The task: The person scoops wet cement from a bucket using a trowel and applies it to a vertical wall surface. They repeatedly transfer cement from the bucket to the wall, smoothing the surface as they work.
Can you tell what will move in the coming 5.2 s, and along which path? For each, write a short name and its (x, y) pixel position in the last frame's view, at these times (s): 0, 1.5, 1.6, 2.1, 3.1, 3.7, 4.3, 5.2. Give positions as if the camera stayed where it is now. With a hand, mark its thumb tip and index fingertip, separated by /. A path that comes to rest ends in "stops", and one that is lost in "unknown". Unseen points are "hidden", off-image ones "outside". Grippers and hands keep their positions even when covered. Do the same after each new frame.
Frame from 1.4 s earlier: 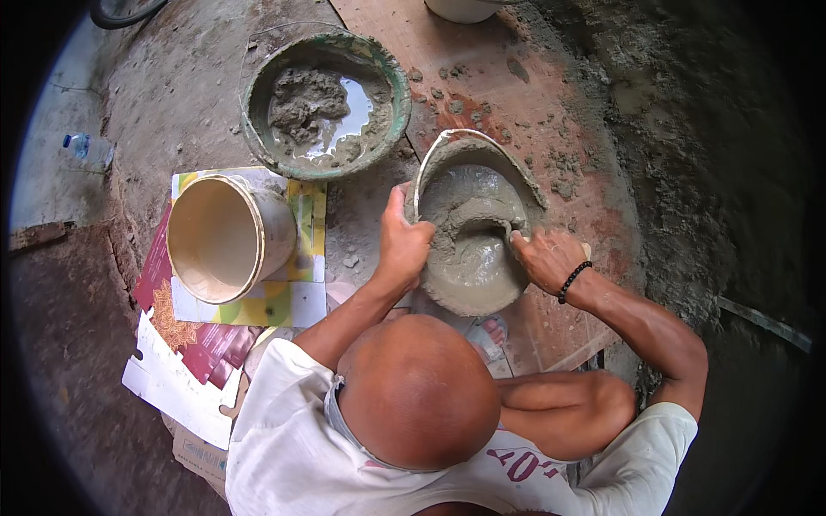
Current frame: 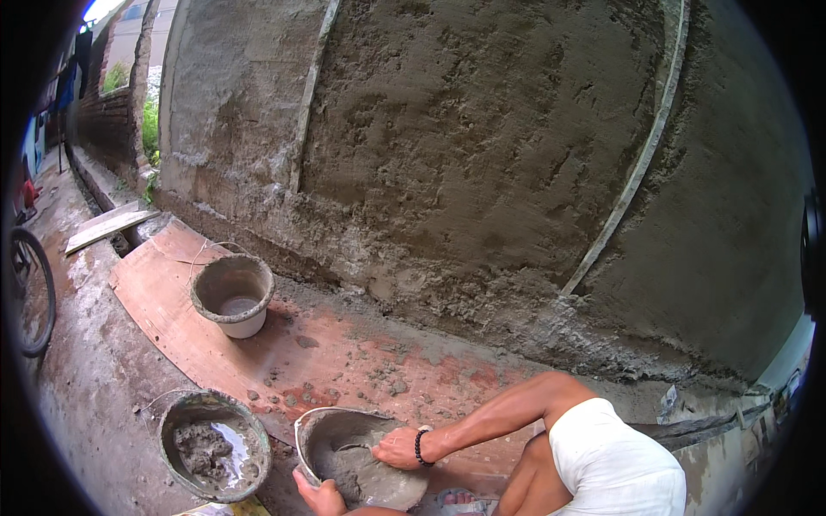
trowel with wooden handle: (364, 448) (348, 423) (346, 422) (367, 483) (371, 454) (370, 477) (348, 421) (347, 426)
left hand: (326, 484)/(306, 464) (321, 472)/(293, 457) (321, 474)/(294, 459) (320, 492)/(302, 467) (327, 485)/(309, 461) (325, 494)/(305, 470) (321, 475)/(292, 461) (318, 469)/(301, 457)
right hand: (386, 454)/(385, 448) (376, 427)/(375, 420) (377, 423)/(375, 415) (398, 474)/(398, 468) (402, 449)/(399, 444) (398, 474)/(395, 469) (374, 426)/(375, 419) (374, 438)/(371, 429)

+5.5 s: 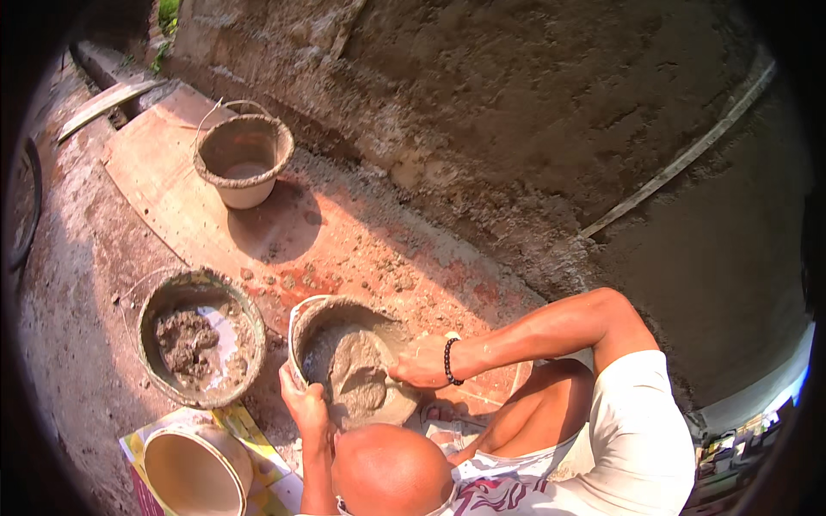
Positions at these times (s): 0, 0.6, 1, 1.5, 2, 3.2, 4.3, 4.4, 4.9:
cement-coated bucket with white handle: (354, 364) (353, 361) (355, 362) (357, 365) (346, 369) (322, 357) (323, 377) (339, 375) (358, 373)
trowel with wooden handle: (378, 378) (367, 363) (372, 318) (391, 372) (362, 331) (346, 376) (359, 364) (366, 349) (381, 383)
left hand: (315, 390)/(298, 357) (324, 384)/(306, 356) (328, 383)/(309, 355) (329, 389)/(308, 360) (305, 400)/(289, 369) (327, 363)/(312, 348) (297, 413)/(289, 394) (307, 420)/(301, 401) (337, 422)/(334, 407)
right hand: (403, 375)/(404, 368) (398, 368)/(392, 359) (398, 325)/(385, 308) (402, 373)/(410, 365) (395, 344)/(393, 334) (364, 399)/(362, 386) (382, 374)/(380, 367) (395, 359)/(395, 357) (408, 385)/(406, 380)

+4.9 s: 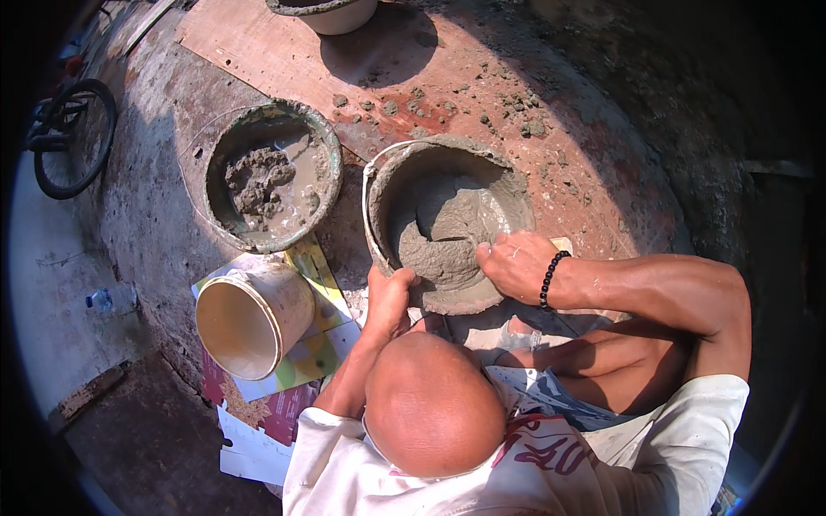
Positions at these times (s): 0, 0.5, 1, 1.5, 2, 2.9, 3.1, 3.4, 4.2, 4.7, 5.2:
cement-coated bucket with white handle: (447, 226) (441, 222) (445, 221) (447, 222) (437, 231) (579, 306) (650, 372) hidden hidden hidden hidden
trowel with wooden handle: (467, 245) (467, 197) (474, 245) (497, 205) (526, 149) (700, 146) hidden hidden hidden hidden hidden
left hand: (406, 277)/(409, 259) (407, 269)/(409, 253) (415, 268)/(411, 250) (406, 267)/(406, 252) (393, 278)/(394, 267) (469, 447)/(458, 394) outside/(483, 502) unknown
right hand: (497, 258)/(497, 251) (509, 208)/(504, 197) (520, 252)/(520, 244) (550, 217)/(540, 200) (546, 194)/(546, 184) (725, 226)/(707, 205) unknown

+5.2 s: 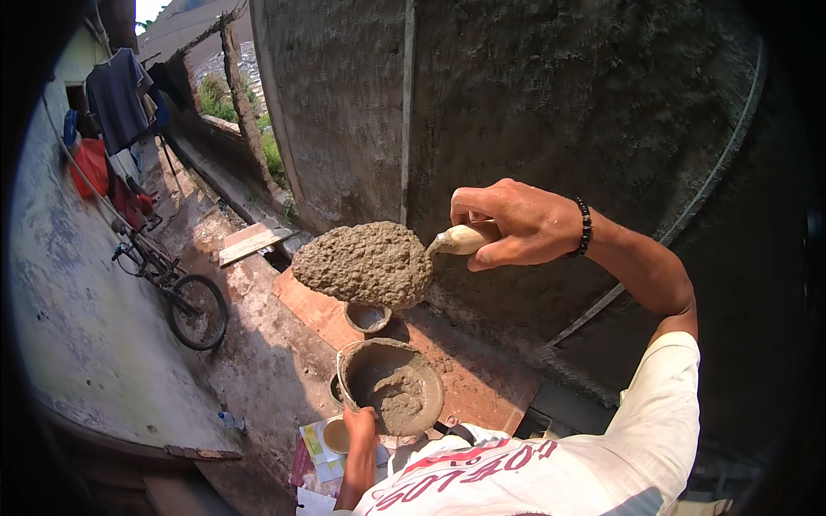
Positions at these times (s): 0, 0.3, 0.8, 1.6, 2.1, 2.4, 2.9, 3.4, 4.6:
cement-coated bucket with white handle: (391, 387) (382, 398) (404, 392) (415, 377) (402, 380) (393, 387) (403, 388) (418, 382) (402, 379)
trowel with wooden handle: (400, 258) (452, 103) (518, 159) (441, 389) (415, 293) (390, 119) outside (454, 331) (428, 291)
left hand: (373, 414)/(357, 397) (370, 424)/(352, 406) (387, 420)/(373, 403) (393, 403)/(383, 382) (383, 407)/(369, 388) (379, 413)/(358, 398) (387, 413)/(371, 396) (395, 407)/(382, 382) (384, 404)/(372, 381)
right hand: (478, 265)/(473, 232) (514, 108)/(490, 108) (554, 176)/(549, 173) (470, 393)/(466, 381) (474, 303)/(463, 276) (486, 129)/(462, 101) (583, 13)/(585, 20) (489, 333)/(486, 324) (486, 296)/(477, 270)

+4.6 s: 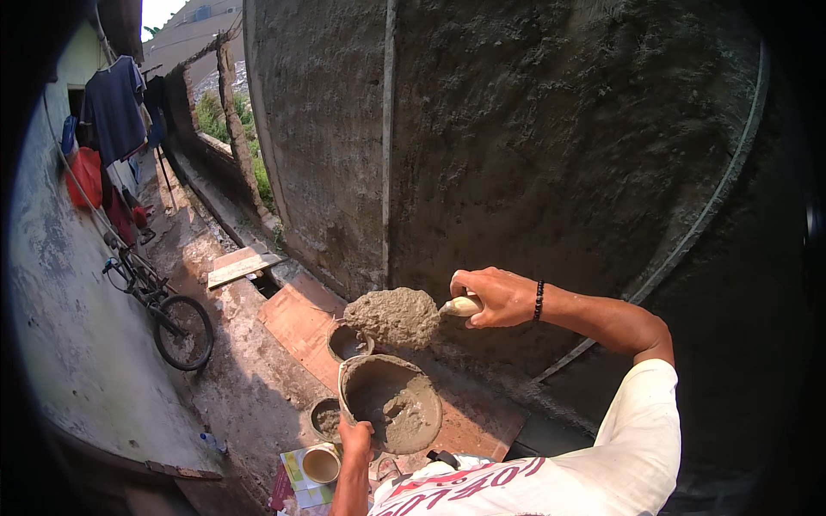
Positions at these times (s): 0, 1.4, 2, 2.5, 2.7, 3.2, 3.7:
cement-coated bucket with white handle: (390, 404) (418, 399) (405, 396) (393, 394) (383, 400) (384, 406) (407, 411)
trowel with wooden handle: (417, 316) (455, 354) (424, 414) (417, 324) (401, 213) outside (506, 213)
left hand: (371, 427)/(359, 405) (391, 421)/(376, 390) (381, 416)/(373, 392) (371, 418)/(361, 398) (365, 423)/(351, 403) (365, 429)/(346, 413) (385, 432)/(370, 413)
right hand: (474, 321)/(465, 296) (482, 358)/(477, 351) (455, 417)/(443, 404) (466, 330)/(459, 309) (471, 220)/(463, 197) outside (543, 224)/(532, 213)

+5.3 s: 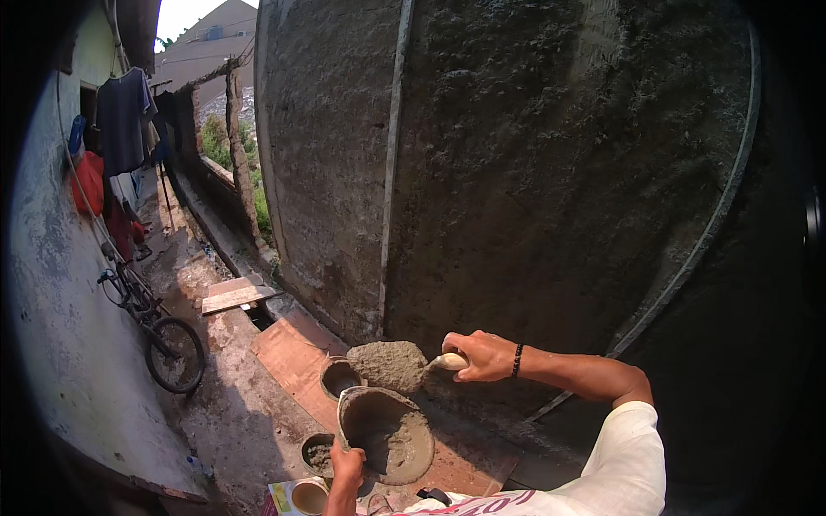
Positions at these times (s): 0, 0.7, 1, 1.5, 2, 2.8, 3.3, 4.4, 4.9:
cement-coated bucket with white handle: (385, 435) (369, 443) (387, 450) (422, 445) (421, 429) (377, 439) (375, 458) (474, 441) (481, 450)
trowel with wooden handle: (410, 365) outside (594, 58) (471, 407) (435, 441) (412, 403) (478, 144) (498, 415) (490, 467)
left hand: (359, 455)/(350, 433) (357, 462)/(360, 463) (367, 471)/(364, 469) (392, 460)/(386, 435) (394, 444)/(385, 409) (348, 457)/(340, 433) (354, 476)/(339, 453) (451, 460)/(441, 427) (455, 461)/(446, 433)
right hand: (456, 373)/(447, 351) outside (601, 84)/(600, 91) (500, 407)/(497, 400) (467, 444)/(459, 436) (454, 417)/(450, 396) (558, 190)/(532, 177) (516, 425)/(512, 418) (510, 466)/(496, 457)

